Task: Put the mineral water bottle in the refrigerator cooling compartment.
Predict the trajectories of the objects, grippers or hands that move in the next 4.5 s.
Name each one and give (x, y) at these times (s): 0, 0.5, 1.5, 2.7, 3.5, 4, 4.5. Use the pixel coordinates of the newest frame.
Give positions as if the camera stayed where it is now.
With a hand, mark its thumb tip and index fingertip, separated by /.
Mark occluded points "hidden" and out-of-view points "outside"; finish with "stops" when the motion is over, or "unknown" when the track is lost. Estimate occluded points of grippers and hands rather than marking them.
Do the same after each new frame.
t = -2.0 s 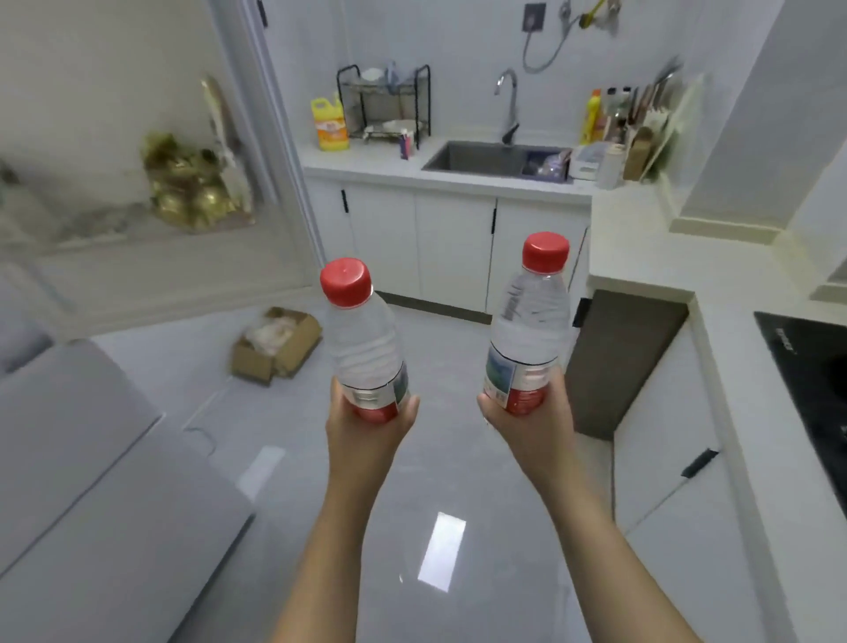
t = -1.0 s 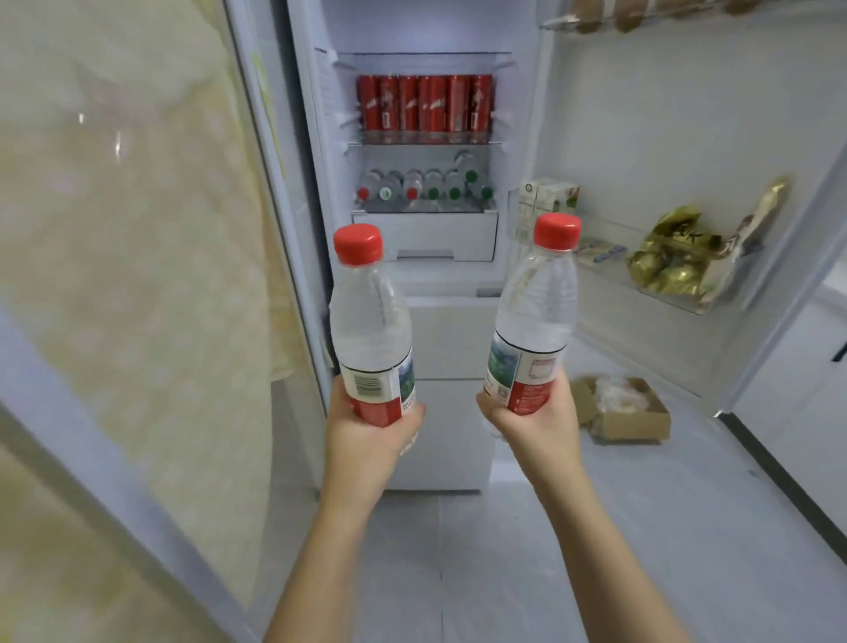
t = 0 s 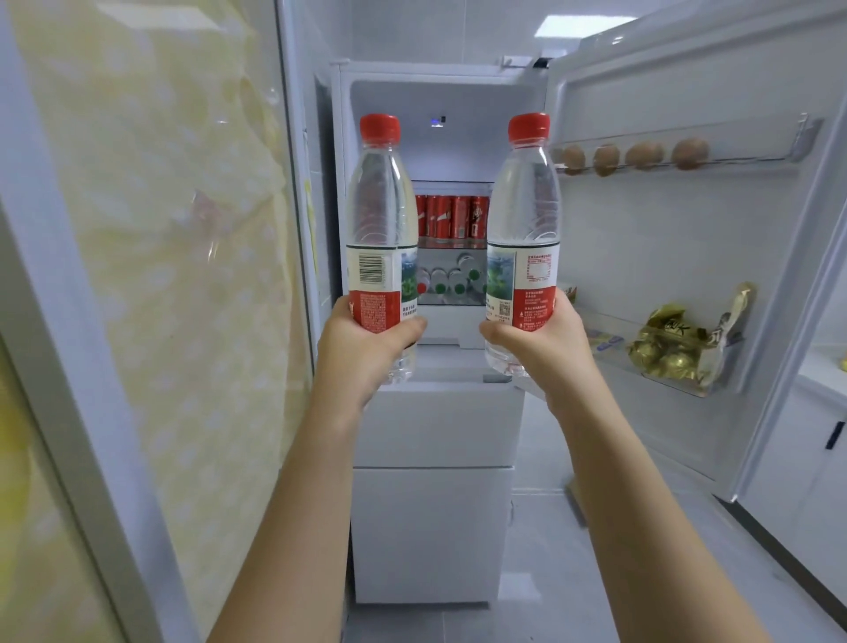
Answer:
red-capped water bottle: (383, 252) (371, 246) (421, 241) (406, 291) (410, 318) stops
red-capped water bottle: (523, 248) (500, 248) (491, 238) (444, 291) (440, 319) (436, 311) (437, 305)
left hand: (423, 316)/(388, 291) (407, 307)/(378, 285) (440, 280)/(419, 268) (418, 317)/(403, 305) (424, 338)/(407, 330) (417, 289)/(401, 277) (417, 285)/(414, 286)
right hand: (483, 330)/(507, 294) (466, 321)/(486, 291) (470, 283)/(480, 265) (429, 317)/(444, 308) (425, 344)/(439, 331) (436, 288)/(446, 282) (437, 288)/(443, 290)

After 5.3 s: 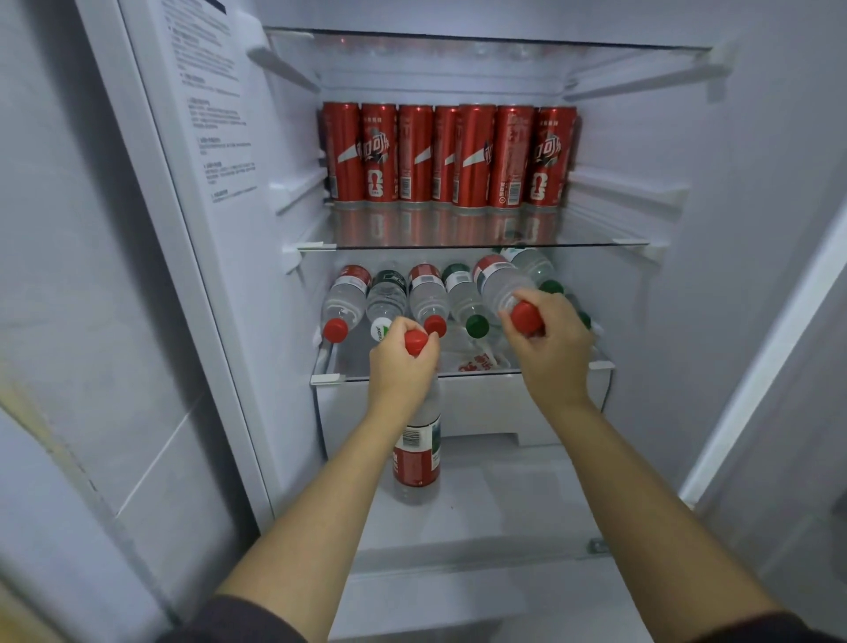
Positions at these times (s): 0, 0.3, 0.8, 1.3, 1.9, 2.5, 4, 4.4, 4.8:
red-capped water bottle: (420, 423) (419, 422) (420, 420) (421, 415) (418, 418) (455, 294) (448, 261) stops
red-capped water bottle: (504, 288) (490, 278) (484, 264) (481, 260) (488, 264) stops
left hand: (433, 332)/(428, 338) (434, 332)/(428, 338) (434, 332)/(429, 338) (432, 331)/(428, 338) (439, 345)/(408, 349) (483, 275)/(450, 253) (467, 286)/(459, 265) (465, 305)/(456, 266) (466, 292)/(460, 260)
right hand: (501, 314)/(516, 295) (491, 302)/(502, 270) (487, 290)/(494, 261) (488, 288)/(493, 260) (542, 336)/(549, 356) (536, 343)/(548, 360) (537, 333)/(544, 343) (530, 310)/(540, 332) (492, 286)/(513, 308)

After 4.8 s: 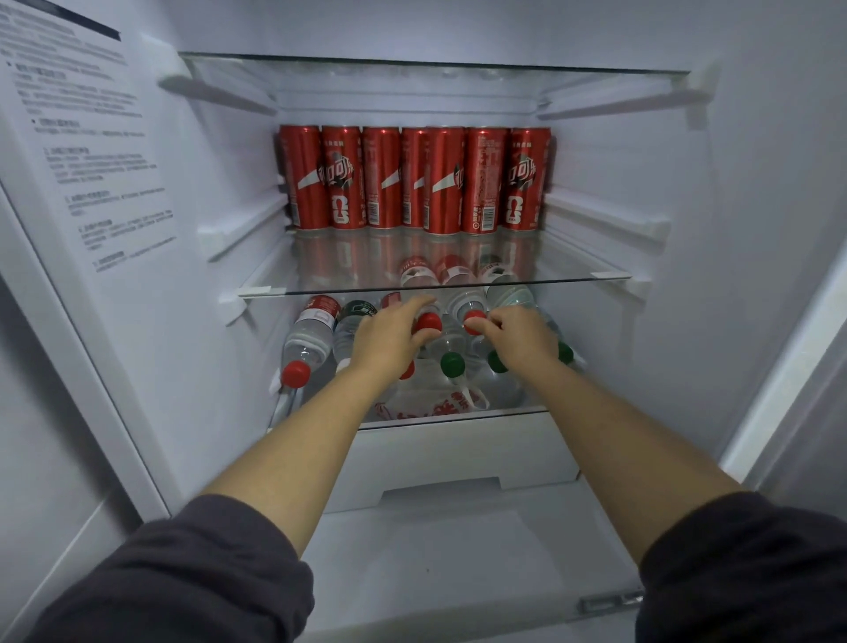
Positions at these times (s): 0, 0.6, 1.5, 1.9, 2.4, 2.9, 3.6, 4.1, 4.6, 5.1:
left hand: (438, 327)/(431, 292) (433, 372)/(412, 295) outside unknown
right hand: (467, 319)/(489, 341) (480, 363)/(490, 368) outside unknown

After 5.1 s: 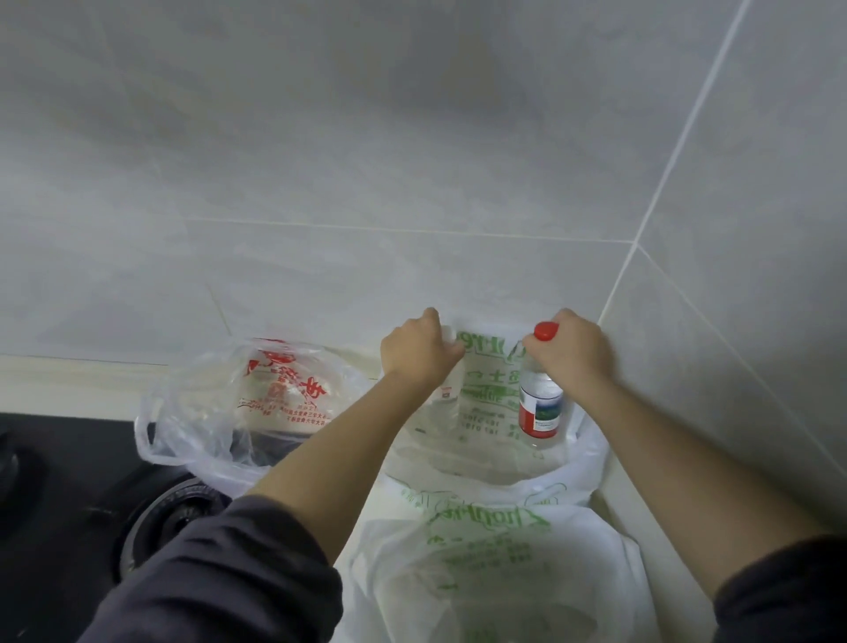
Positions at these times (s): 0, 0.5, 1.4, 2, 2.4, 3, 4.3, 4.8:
white-capped water bottle: (445, 384) (285, 384) outside outside outside outside hidden hidden
red-capped water bottle: (540, 391) (406, 336) outside outside outside outside hidden hidden
left hand: (450, 337)/(432, 333) (255, 263)/(207, 282) outside outside outside outside unknown
right hand: (530, 336)/(553, 336) (369, 253)/(401, 269) outside outside outside outside unknown

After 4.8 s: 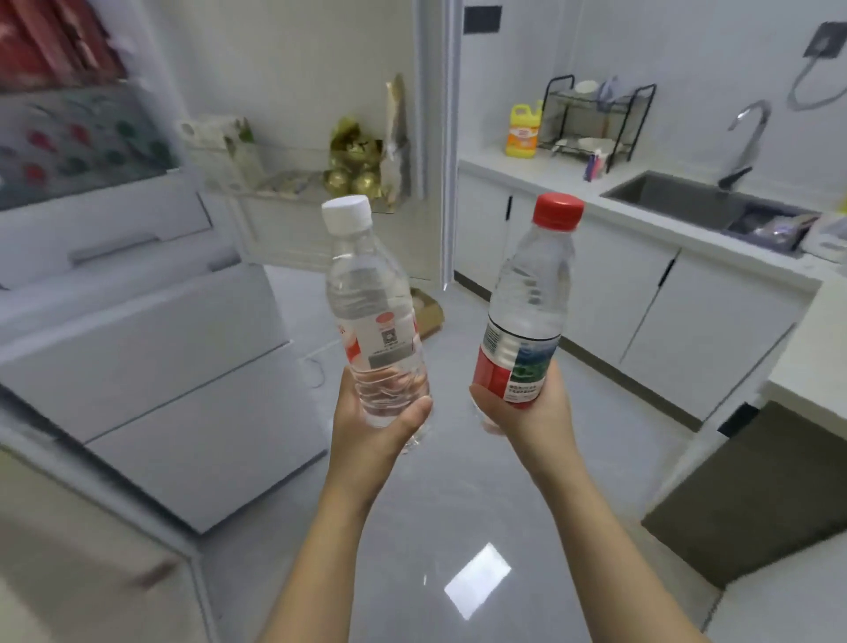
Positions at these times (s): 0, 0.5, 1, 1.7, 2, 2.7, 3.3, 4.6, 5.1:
white-capped water bottle: (377, 322) (85, 293) outside outside outside outside outside outside (31, 239)
red-capped water bottle: (525, 316) (356, 235) (87, 88) (82, 94) (141, 116) (120, 119) (37, 103) (82, 150) (99, 207)
left hand: (431, 406)/(396, 359) (254, 375)/(162, 354) outside outside outside (22, 249)/outside outside (52, 218)/(3, 209) (73, 254)/(31, 250)
right hand: (472, 394)/(499, 352) (319, 362)/(343, 294) (103, 304)/(142, 210) (102, 291)/(136, 197) (148, 286)/(179, 207) (132, 235)/(154, 183) (50, 191)/(72, 154) (83, 202)/(96, 172) (97, 249)/(112, 225)

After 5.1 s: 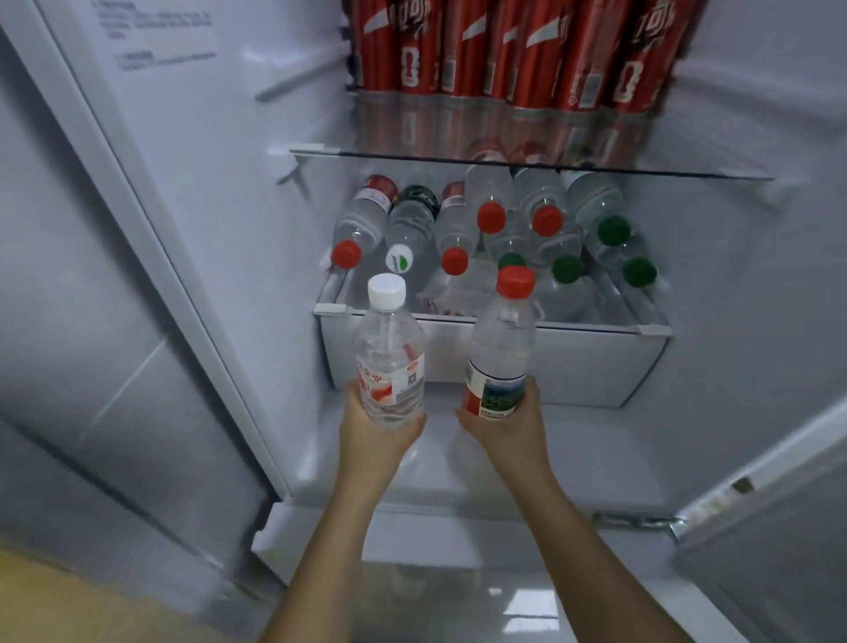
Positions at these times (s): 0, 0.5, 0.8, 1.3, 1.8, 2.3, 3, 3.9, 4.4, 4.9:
white-capped water bottle: (390, 365) (394, 358) (392, 359) (386, 370) (365, 369) (363, 370) (367, 368) (367, 366) (366, 369) (358, 299)
red-capped water bottle: (500, 358) (490, 360) (487, 363) (487, 374) (503, 328) (459, 216) (435, 189) (439, 180) stops
left hand: (425, 414)/(382, 383) (422, 413)/(384, 378) (407, 370)/(351, 336) (403, 267)/(385, 271) (377, 271)/(365, 272) (372, 270)/(361, 272) (377, 274)/(367, 271) (377, 273)/(368, 273) (396, 294)/(377, 294) (375, 250)/(356, 234)
right hand: (456, 414)/(495, 379) (448, 415)/(486, 378) (471, 381)/(508, 341) (477, 295)/(499, 311) (532, 251)/(555, 278) (482, 219)/(491, 205) (420, 212)/(444, 164) (456, 236)/(467, 249) (480, 288)/(491, 313) (479, 289)/(492, 315)

